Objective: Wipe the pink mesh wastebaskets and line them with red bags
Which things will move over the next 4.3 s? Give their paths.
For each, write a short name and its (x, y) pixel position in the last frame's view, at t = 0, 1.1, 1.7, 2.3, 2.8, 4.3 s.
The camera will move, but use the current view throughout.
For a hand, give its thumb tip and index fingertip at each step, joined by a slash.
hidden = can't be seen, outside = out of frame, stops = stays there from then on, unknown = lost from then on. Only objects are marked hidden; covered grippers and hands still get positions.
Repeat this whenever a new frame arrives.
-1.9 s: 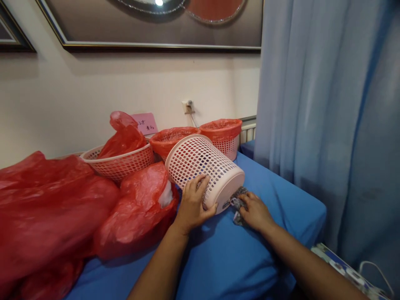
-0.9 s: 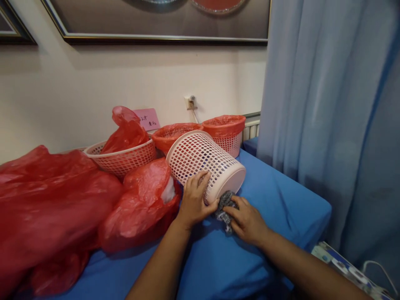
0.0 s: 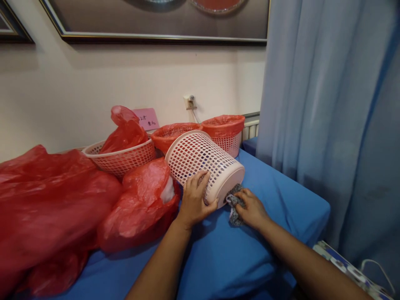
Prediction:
pink mesh wastebasket: (204, 165) (204, 165) (204, 165) (204, 165) (203, 165) (218, 168)
gray cleaning cloth: (234, 204) (235, 186) (222, 214) (232, 194) (228, 198) (266, 189)
left hand: (215, 198)/(212, 173) (215, 198)/(212, 173) (215, 198)/(211, 173) (215, 198)/(211, 174) (216, 197)/(211, 174) (223, 195)/(219, 174)
right hand: (237, 201)/(233, 194) (237, 194)/(234, 181) (230, 222)/(219, 214) (235, 197)/(232, 186) (232, 204)/(226, 193) (269, 184)/(272, 179)

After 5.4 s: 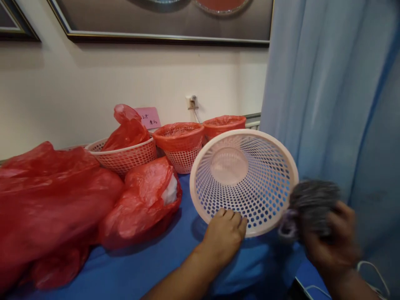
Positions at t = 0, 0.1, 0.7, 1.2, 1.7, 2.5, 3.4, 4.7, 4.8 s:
pink mesh wastebasket: (242, 178) (250, 186) (251, 182) (229, 178) (223, 173) (218, 174) (216, 173) (213, 174) (212, 174)
gray cleaning cloth: (311, 208) (265, 210) (240, 203) (225, 193) (235, 201) (216, 206) (236, 186) (220, 203) (217, 206)
left hand: (244, 227)/(244, 222) (246, 231)/(244, 228) (227, 231)/(223, 216) (212, 212)/(212, 211) (206, 210)/(204, 212) (213, 216)/(214, 213) (206, 208)/(206, 212) (219, 222)/(221, 215) (217, 220)/(222, 216)
right hand: (294, 215)/(303, 204) (270, 231)/(266, 216) (244, 208)/(239, 197) (230, 198)/(224, 186) (243, 207)/(232, 198) (226, 219)/(213, 205) (243, 194)/(234, 188) (233, 216)/(219, 205) (231, 219)/(215, 207)

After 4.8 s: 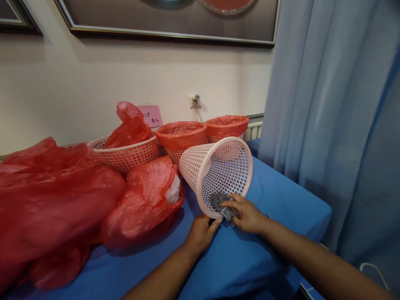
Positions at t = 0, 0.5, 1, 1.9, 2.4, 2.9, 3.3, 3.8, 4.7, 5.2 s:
pink mesh wastebasket: (217, 173) (217, 173) (216, 172) (214, 174) (213, 172) (214, 174) (219, 178) (228, 173) (222, 170) (220, 171)
gray cleaning cloth: (221, 205) (229, 197) (239, 187) (224, 203) (232, 191) (239, 183) (228, 207) (225, 202) (234, 193) (227, 200)
left hand: (222, 219)/(226, 216) (223, 219)/(225, 212) (219, 216)/(221, 214) (226, 222)/(230, 215) (225, 220)/(227, 215) (223, 219)/(227, 213) (210, 219)/(216, 218) (206, 203)/(206, 202) (217, 210)/(219, 207) (222, 215)/(225, 209)
right hand: (235, 219)/(220, 206) (241, 208)/(228, 200) (247, 194)/(239, 187) (241, 216)/(225, 205) (243, 199)/(232, 194) (248, 194)/(239, 185) (244, 222)/(227, 210) (233, 216)/(223, 203) (245, 201)/(236, 195) (239, 211)/(227, 200)

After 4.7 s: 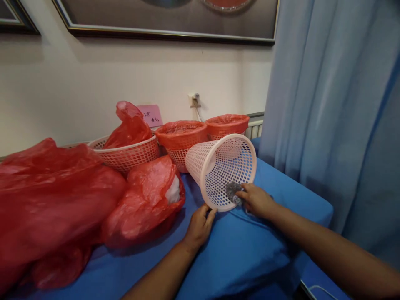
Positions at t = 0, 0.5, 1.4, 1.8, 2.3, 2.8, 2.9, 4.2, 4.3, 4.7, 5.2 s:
gray cleaning cloth: (234, 193) (227, 199) (242, 182) (243, 185) (237, 185) (232, 194) (236, 195) (240, 173) (244, 168) (222, 203) (229, 195)
left hand: (217, 209)/(219, 206) (222, 214)/(225, 208) (221, 216)/(225, 211) (222, 218)/(227, 211) (222, 218)/(224, 211) (223, 216)/(226, 210) (223, 216)/(226, 211) (217, 213)/(219, 212) (217, 210)/(218, 211) (219, 212)/(222, 209) (224, 216)/(226, 211)
right hand: (245, 200)/(236, 194) (239, 210)/(227, 200) (247, 193)/(243, 181) (254, 203)/(247, 186) (251, 193)/(240, 188) (238, 205)/(234, 190) (240, 200)/(239, 186) (252, 184)/(242, 183) (256, 181)/(245, 176) (236, 217)/(219, 208) (242, 208)/(227, 198)

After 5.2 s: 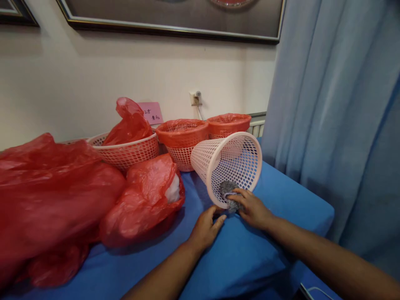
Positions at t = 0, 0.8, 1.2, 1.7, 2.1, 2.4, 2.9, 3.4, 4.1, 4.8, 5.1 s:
gray cleaning cloth: (230, 195) (246, 179) (226, 199) (235, 191) (245, 178) (231, 197) (240, 183) (246, 176) (238, 185) (235, 192) (247, 175)
left hand: (225, 216)/(226, 211) (218, 208)/(220, 209) (224, 212)/(228, 210) (223, 211)/(226, 206) (219, 208)/(221, 210) (227, 216)/(230, 210) (220, 209)/(221, 210) (218, 207)/(219, 211) (222, 208)/(224, 208) (227, 212)/(231, 206) (219, 206)/(221, 208)
right hand: (243, 209)/(227, 198) (256, 190)/(244, 185) (240, 211)/(224, 200) (245, 203)/(233, 195) (254, 188)/(244, 184) (243, 210)/(229, 200) (250, 193)/(240, 186) (255, 187)/(245, 179) (251, 195)/(239, 186) (245, 204)/(235, 194) (258, 188)/(247, 179)

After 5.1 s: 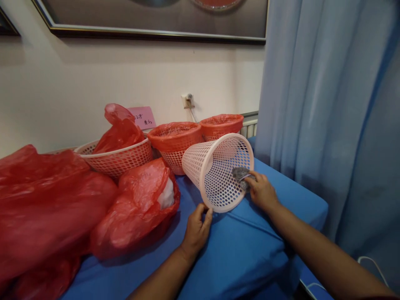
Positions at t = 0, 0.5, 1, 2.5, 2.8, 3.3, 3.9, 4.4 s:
gray cleaning cloth: (242, 176) (229, 195) (233, 186) (232, 190) (246, 171) (232, 192) (235, 185) (244, 171)
left hand: (213, 210)/(216, 212) (222, 216)/(224, 209) (216, 212)/(217, 210) (222, 215)/(227, 211) (217, 211)/(220, 212) (230, 210)/(232, 205) (218, 203)/(219, 205) (215, 202)/(217, 208)
right hand: (253, 188)/(242, 180) (243, 206)/(229, 200) (245, 198)/(234, 191) (240, 201)/(234, 197) (253, 183)/(245, 177) (241, 201)/(232, 194) (243, 195)/(235, 188) (252, 180)/(245, 173)

